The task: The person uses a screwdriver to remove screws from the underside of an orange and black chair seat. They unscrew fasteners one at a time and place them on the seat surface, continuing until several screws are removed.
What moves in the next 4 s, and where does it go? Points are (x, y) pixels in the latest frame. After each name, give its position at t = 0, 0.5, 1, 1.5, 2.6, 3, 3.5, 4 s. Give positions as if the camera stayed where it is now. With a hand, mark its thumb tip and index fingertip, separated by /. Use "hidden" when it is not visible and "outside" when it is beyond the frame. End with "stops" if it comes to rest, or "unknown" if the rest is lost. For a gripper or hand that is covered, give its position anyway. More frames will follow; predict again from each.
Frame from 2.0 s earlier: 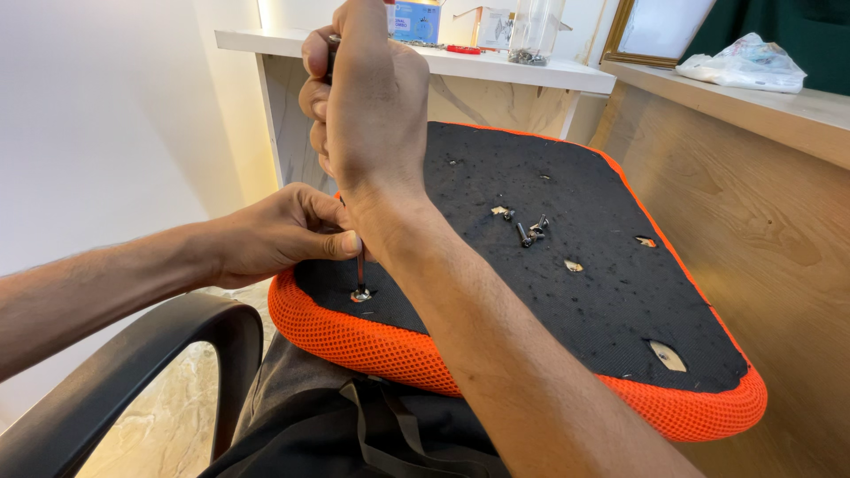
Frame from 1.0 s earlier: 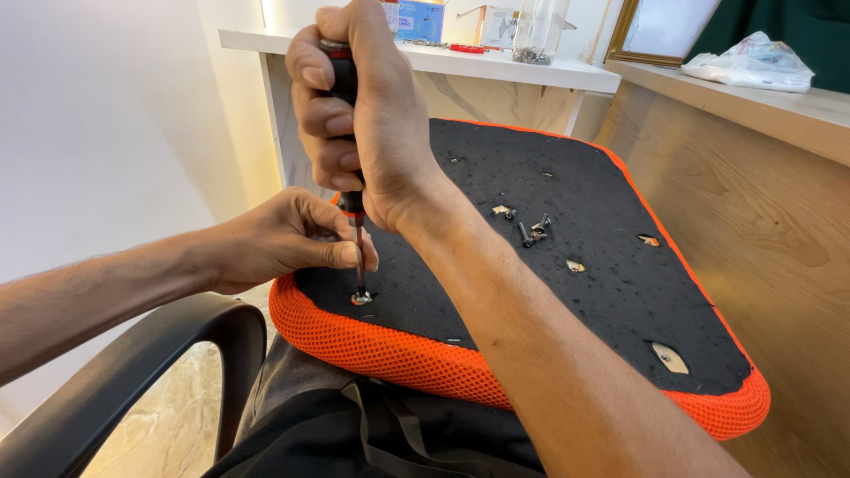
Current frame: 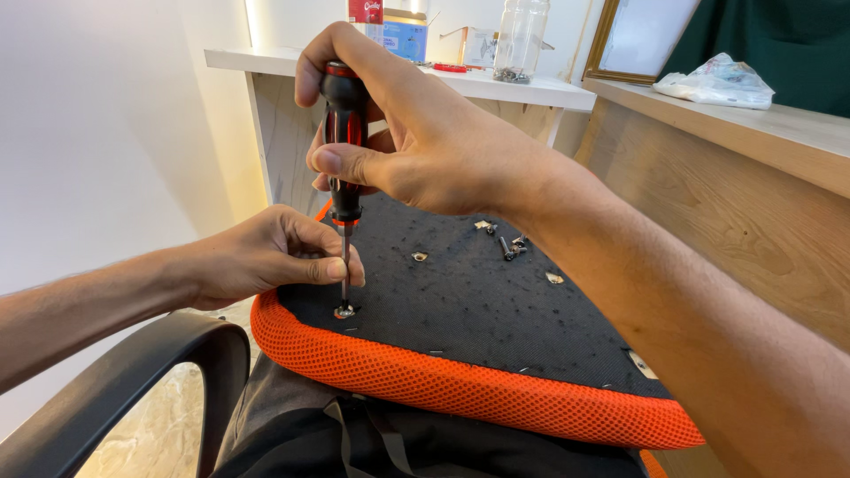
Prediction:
red and black screwdriver: (345, 186) (352, 183) (333, 219) (328, 186) (319, 169) (339, 187) (342, 256) (345, 265)
right hand: (306, 158)/(305, 104) (312, 81)/(327, 104) (306, 35)/(324, 135) (328, 28)/(317, 134) (276, 57)/(327, 141) (343, 25)/(336, 129) (316, 44)/(328, 133) (312, 52)/(317, 142)

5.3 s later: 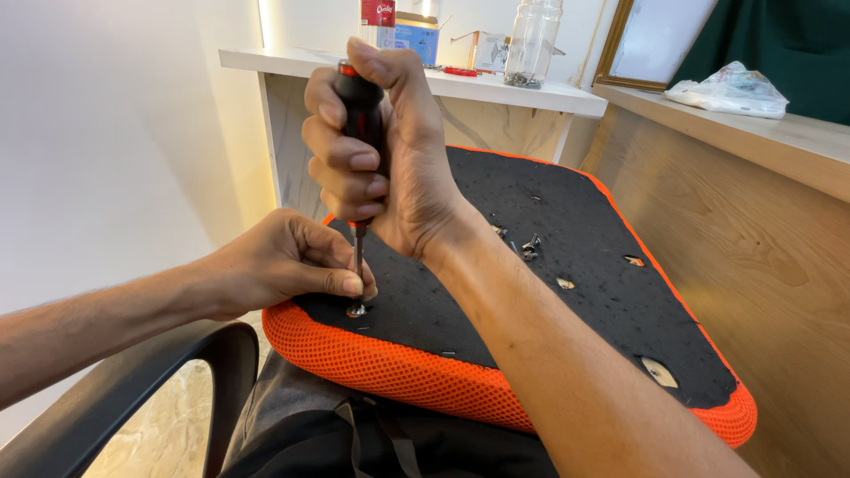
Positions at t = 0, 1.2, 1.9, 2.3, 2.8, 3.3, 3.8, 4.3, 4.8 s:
red and black screwdriver: (364, 166) (377, 181) (377, 180) (378, 177) (378, 181) (375, 179) (378, 179) (391, 178) (392, 178)
left hand: (356, 287)/(354, 292) (342, 266)/(357, 267) (369, 259)/(357, 253) (366, 259)/(368, 255) (373, 266)/(369, 256) (374, 269)/(366, 261) (376, 267)/(369, 262) (372, 260)/(374, 251) (371, 259)/(370, 255)
right hand: (357, 23)/(341, 120) (421, 139)/(351, 161) (420, 148)/(351, 165) (421, 150)/(356, 167) (416, 140)/(347, 179) (408, 144)/(337, 176) (425, 149)/(356, 171) (424, 154)/(373, 170) (434, 147)/(367, 176)

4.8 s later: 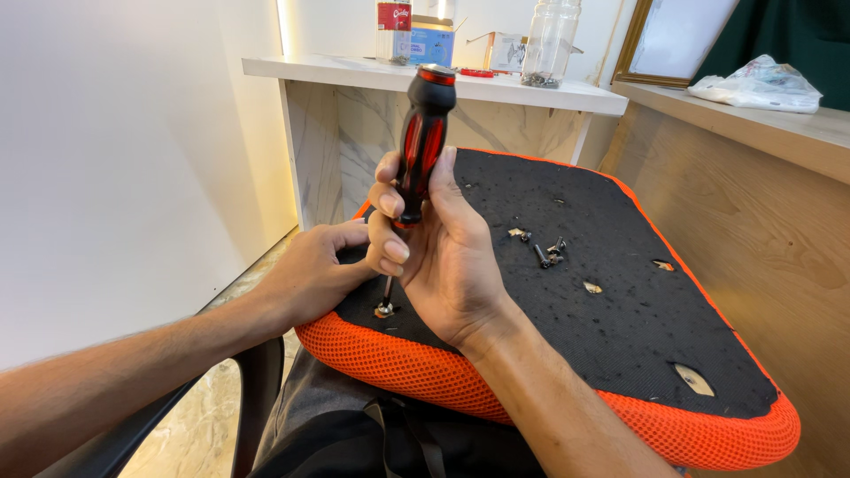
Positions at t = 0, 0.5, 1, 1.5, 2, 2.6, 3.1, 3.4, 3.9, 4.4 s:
red and black screwdriver: (413, 179) (428, 183) (424, 180) (427, 181) (434, 181) (426, 178) (430, 179) (427, 179) (436, 182) (429, 177)
right hand: (455, 148)/(389, 178) (474, 137)/(405, 172) (487, 145)/(417, 189) (475, 152)/(410, 170) (473, 143)/(408, 167) (471, 150)/(407, 172) (471, 144)/(409, 170) (467, 147)/(406, 175) (493, 148)/(423, 173) (472, 153)/(411, 170)

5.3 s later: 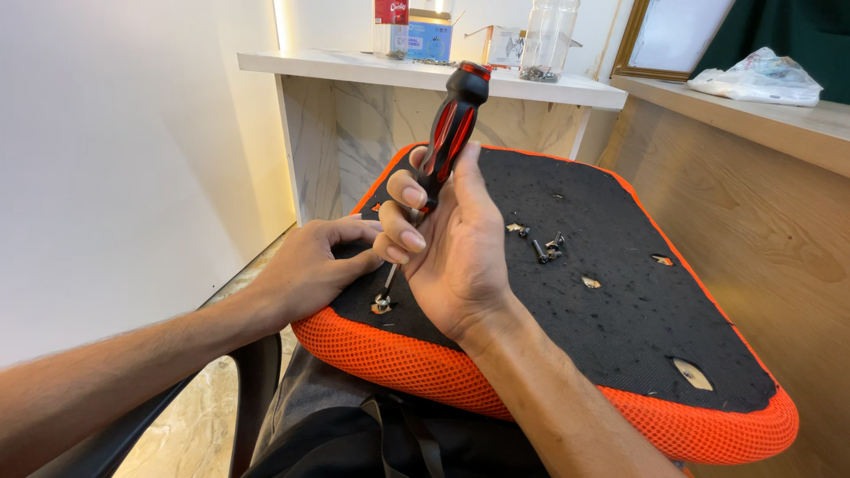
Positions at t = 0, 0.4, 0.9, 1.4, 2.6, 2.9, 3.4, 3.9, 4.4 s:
red and black screwdriver: (434, 174) (427, 171) (440, 174) (440, 175) (470, 187) (459, 182) (453, 180) (396, 173) (431, 165)
left hand: (388, 253)/(392, 252) (398, 249)/(402, 236) (384, 258)/(395, 246) (384, 255)/(395, 243) (382, 256)/(393, 251) (382, 255)/(391, 249) (382, 253)/(391, 247) (386, 255)/(383, 261) (380, 255)/(391, 248)
right hand: (482, 140)/(417, 166) (497, 133)/(404, 162) (482, 139)/(413, 154) (479, 138)/(417, 154) (530, 149)/(466, 152) (512, 148)/(448, 148) (508, 146)/(441, 138) (409, 162)/(361, 145) (450, 150)/(409, 129)

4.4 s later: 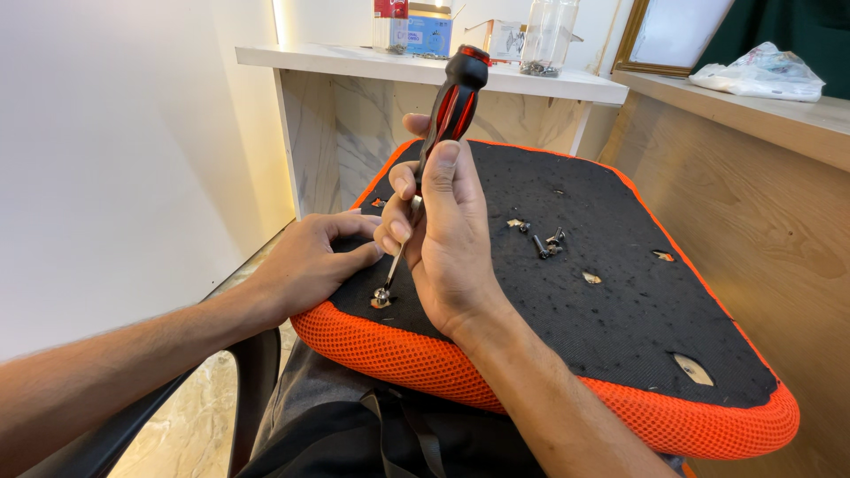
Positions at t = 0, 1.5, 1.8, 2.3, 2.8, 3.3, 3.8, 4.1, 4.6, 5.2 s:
red and black screwdriver: (432, 159) (439, 158) (436, 160) (411, 157) (433, 160) (426, 160) (441, 167) (424, 171) (435, 159) (434, 159)
right hand: (450, 144)/(409, 123) (472, 144)/(429, 141) (469, 141)/(428, 123) (444, 140)/(377, 149) (466, 140)/(416, 155) (467, 133)/(399, 154) (494, 132)/(416, 156) (464, 141)/(404, 153) (471, 138)/(411, 130) (473, 140)/(409, 128)

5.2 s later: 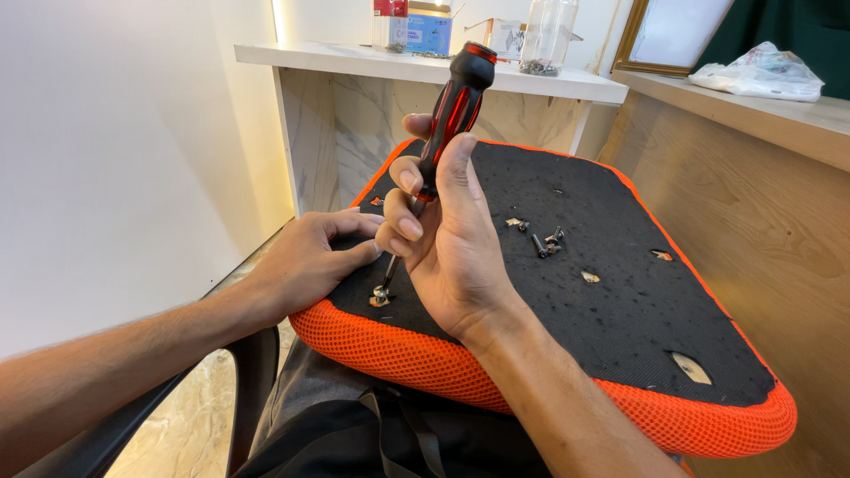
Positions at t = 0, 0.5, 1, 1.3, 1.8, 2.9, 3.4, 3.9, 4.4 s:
right hand: (475, 138)/(411, 126) (470, 141)/(418, 125) (474, 136)/(412, 122) (454, 141)/(401, 136) (481, 132)/(399, 148) (468, 140)/(403, 155) (477, 125)/(408, 152) (485, 129)/(412, 154) (482, 134)/(420, 155)

